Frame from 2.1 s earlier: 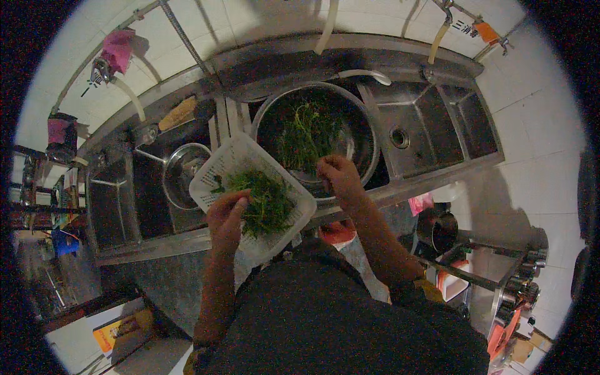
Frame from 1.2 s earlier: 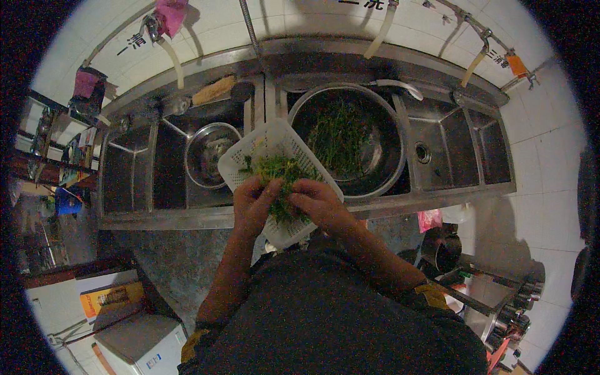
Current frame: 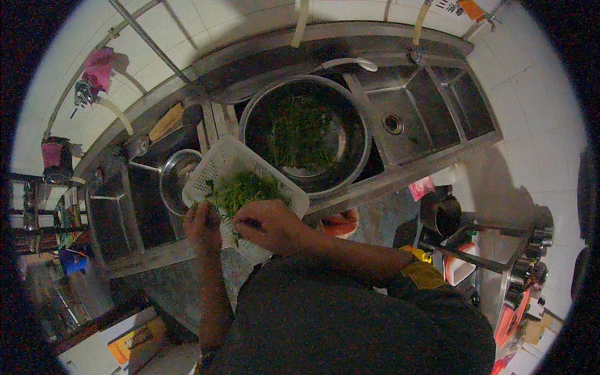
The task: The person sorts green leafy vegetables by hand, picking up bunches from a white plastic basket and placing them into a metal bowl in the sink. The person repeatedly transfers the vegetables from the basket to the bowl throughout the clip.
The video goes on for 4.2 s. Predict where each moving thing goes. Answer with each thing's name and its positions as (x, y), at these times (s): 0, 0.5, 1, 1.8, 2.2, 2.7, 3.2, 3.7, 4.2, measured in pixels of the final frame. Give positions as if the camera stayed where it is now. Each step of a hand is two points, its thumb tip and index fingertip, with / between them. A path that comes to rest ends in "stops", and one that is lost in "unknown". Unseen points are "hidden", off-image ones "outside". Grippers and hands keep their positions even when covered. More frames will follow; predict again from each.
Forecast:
leafy green sprig: hidden hidden hidden (301, 124) (246, 176) (229, 200) (238, 223) hidden hidden
left hand: (204, 203)/(207, 208) (215, 235)/(211, 225) (212, 242)/(210, 233) (208, 235)/(213, 227) (238, 186)/(240, 177) (230, 198)/(237, 197) (229, 210)/(234, 207) (227, 211)/(224, 209) (218, 241)/(216, 232)
right hand: (241, 232)/(240, 225) (277, 158)/(284, 158) (279, 162)/(285, 162) (311, 154)/(313, 147) (282, 202)/(281, 190) (250, 215)/(251, 212) (250, 230)/(252, 221) (261, 179)/(265, 164) (280, 166)/(289, 162)

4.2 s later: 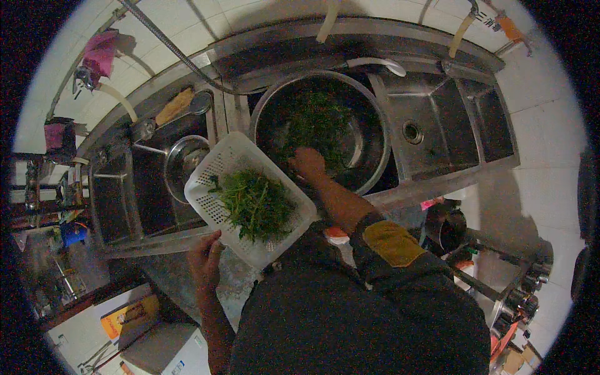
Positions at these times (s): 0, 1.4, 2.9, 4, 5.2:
leafy green sprig: hidden (363, 141) (160, 238) hidden hidden
left hand: (217, 243)/(216, 232) (222, 228)/(229, 220) (168, 240)/(174, 241) (212, 232)/(219, 215) (227, 231)/(229, 220)
right hand: (290, 163)/(299, 160) (364, 148)/(368, 151) (195, 253)/(200, 254) (359, 233)/(359, 237) (352, 118)/(354, 112)

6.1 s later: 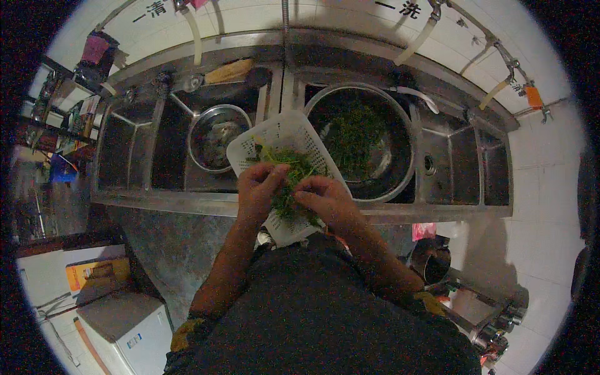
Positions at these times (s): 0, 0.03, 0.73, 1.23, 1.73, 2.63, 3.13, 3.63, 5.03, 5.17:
leafy green sprig: (279, 168) (278, 167) (301, 185) hidden hidden hidden hidden hidden hidden hidden
long leafy green stalk: hidden hidden hidden hidden hidden (403, 130) (238, 146) (241, 175) (226, 171) (241, 179)
left hand: (282, 167)/(286, 171) (280, 167)/(284, 171) (245, 159)/(249, 164) (264, 186)/(259, 183) (250, 203)/(251, 201) (274, 186)/(278, 182) (261, 150)/(271, 150) (248, 169)/(256, 182) (257, 185)/(260, 190) (257, 181)/(262, 182)
right hand: (299, 192)/(296, 194) (297, 194)/(295, 195) (305, 193)/(306, 196) (357, 159)/(360, 154) (360, 166)/(364, 165) (410, 153)/(413, 148) (300, 200)/(296, 198) (304, 202)/(302, 204) (273, 198)/(270, 195) (276, 199)/(276, 198)

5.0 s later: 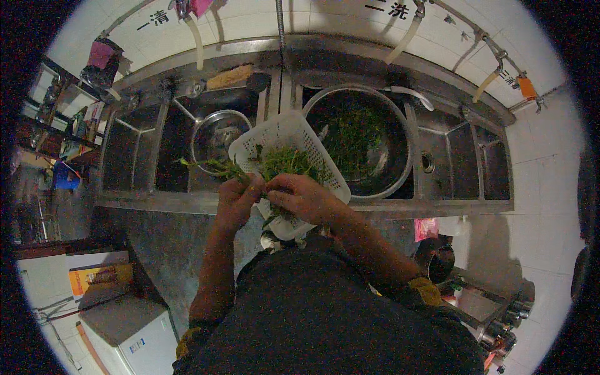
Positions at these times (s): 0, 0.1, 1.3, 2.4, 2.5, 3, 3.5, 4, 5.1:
long leafy green stalk: (228, 170) (242, 177) (252, 174) hidden hidden hidden hidden hidden hidden
leafy green sprig: hidden hidden hidden hidden hidden (382, 161) (306, 160) (275, 184) (231, 183)
left hand: (257, 184)/(260, 188) (257, 179)/(262, 181) (268, 184)/(269, 184) (246, 205)/(249, 203) (248, 204)/(251, 201) (259, 184)/(265, 182) (278, 173)/(285, 168) (272, 179)/(275, 177) (235, 193)/(239, 191)
right hand: (272, 194)/(270, 193) (276, 195)/(275, 195) (283, 204)/(283, 204) (354, 138)/(354, 141) (358, 137)/(357, 139) (378, 165)/(378, 164) (325, 190)/(324, 191) (290, 204)/(286, 201) (275, 214)/(276, 210)

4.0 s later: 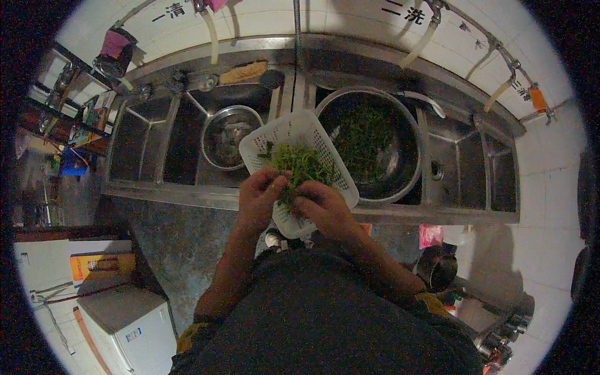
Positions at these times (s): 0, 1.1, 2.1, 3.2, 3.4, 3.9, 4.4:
leafy green sprig: (284, 182) (240, 178) hidden hidden hidden hidden hidden
leafy green sprig: hidden hidden hidden (294, 170) (294, 173) (282, 182) (269, 178)
left hand: (281, 176)/(284, 174) (244, 188)/(247, 186) (249, 199)/(249, 190) (298, 168)/(301, 167) (292, 172)/(295, 172) (285, 181)/(286, 182) (277, 183)/(279, 182)
right hand: (298, 203)/(294, 200) (283, 212)/(284, 208) (356, 159)/(362, 156) (314, 186)/(309, 180) (307, 188)/(301, 189) (301, 194)/(301, 194) (302, 193)/(302, 189)

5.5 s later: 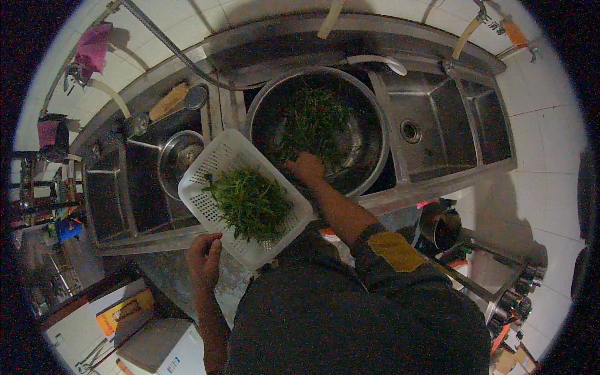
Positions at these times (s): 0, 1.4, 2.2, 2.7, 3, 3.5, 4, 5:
leafy green sprig: hidden hidden hidden hidden hidden (304, 135) (234, 209) hidden
left hand: (218, 241)/(217, 236) (223, 210)/(227, 215) (207, 214)/(209, 210) (212, 225)/(213, 216) (211, 239)/(214, 230) (219, 215)/(224, 205) (244, 216)/(244, 218) (218, 216)/(215, 212)
right hand: (295, 160)/(303, 161) (254, 235)/(251, 231) (249, 238)/(249, 230) (303, 151)/(308, 146) (305, 148)/(311, 147) (315, 170)/(315, 166) (269, 233)/(260, 220) (264, 190)/(264, 176)

